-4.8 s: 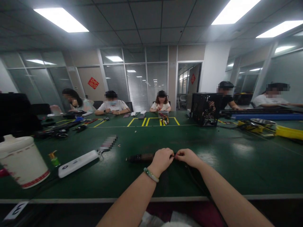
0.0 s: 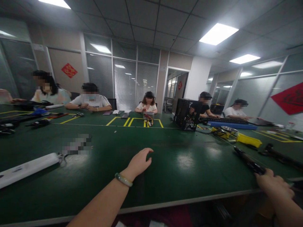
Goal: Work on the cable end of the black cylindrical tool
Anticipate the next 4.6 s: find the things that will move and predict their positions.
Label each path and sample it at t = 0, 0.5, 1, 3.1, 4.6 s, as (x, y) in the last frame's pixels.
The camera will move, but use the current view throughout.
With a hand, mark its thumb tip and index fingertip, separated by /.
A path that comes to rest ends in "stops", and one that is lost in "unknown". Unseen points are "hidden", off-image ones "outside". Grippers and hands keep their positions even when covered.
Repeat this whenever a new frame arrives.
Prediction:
black cylindrical corded tool: (249, 161) (230, 167) (204, 174) (153, 171) (127, 158)
left hand: (151, 158)/(153, 151) (151, 159)/(154, 153) (156, 161)/(158, 153) (166, 187)/(169, 167) (149, 161)/(151, 152)

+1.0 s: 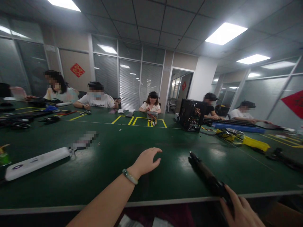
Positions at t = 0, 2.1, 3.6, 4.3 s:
black cylindrical corded tool: (207, 175) (158, 168) (132, 155) (132, 155)
left hand: (161, 159)/(163, 152) (170, 184)/(173, 165) (153, 159)/(155, 150) (154, 157)/(155, 153)
right hand: (227, 210)/(220, 199) (211, 201)/(204, 183) (160, 155)/(159, 156) (159, 155)/(159, 154)

